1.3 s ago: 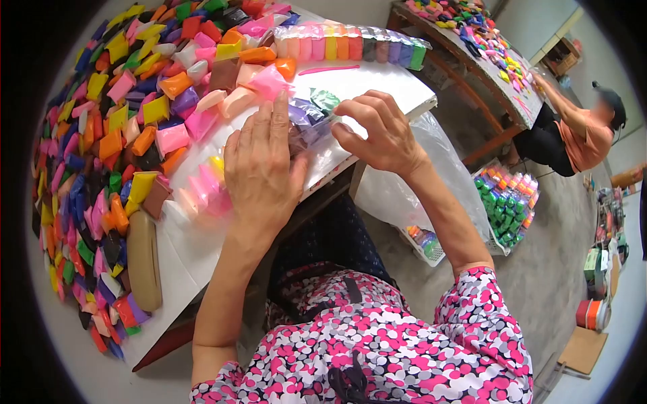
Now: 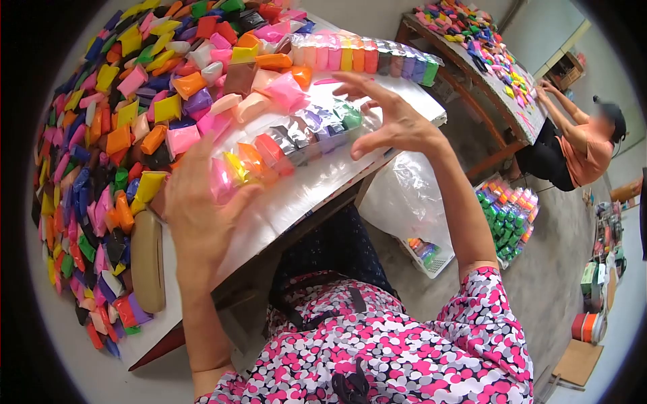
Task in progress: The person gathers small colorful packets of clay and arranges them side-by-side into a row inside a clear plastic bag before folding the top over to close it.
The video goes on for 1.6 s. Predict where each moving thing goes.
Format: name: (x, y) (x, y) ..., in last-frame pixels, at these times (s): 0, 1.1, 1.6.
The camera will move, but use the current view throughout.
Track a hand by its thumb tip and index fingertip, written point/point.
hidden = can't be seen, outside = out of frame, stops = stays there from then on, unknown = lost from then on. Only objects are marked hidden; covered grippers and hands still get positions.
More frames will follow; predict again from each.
clear plastic bag of colorful clay packets: (284, 145) (266, 159) (273, 160)
left hand: (254, 185)/(213, 134) (238, 211)/(207, 170) (242, 200)/(213, 161)
right hand: (348, 160)/(330, 80) (331, 164)/(311, 107) (267, 186)/(245, 136)

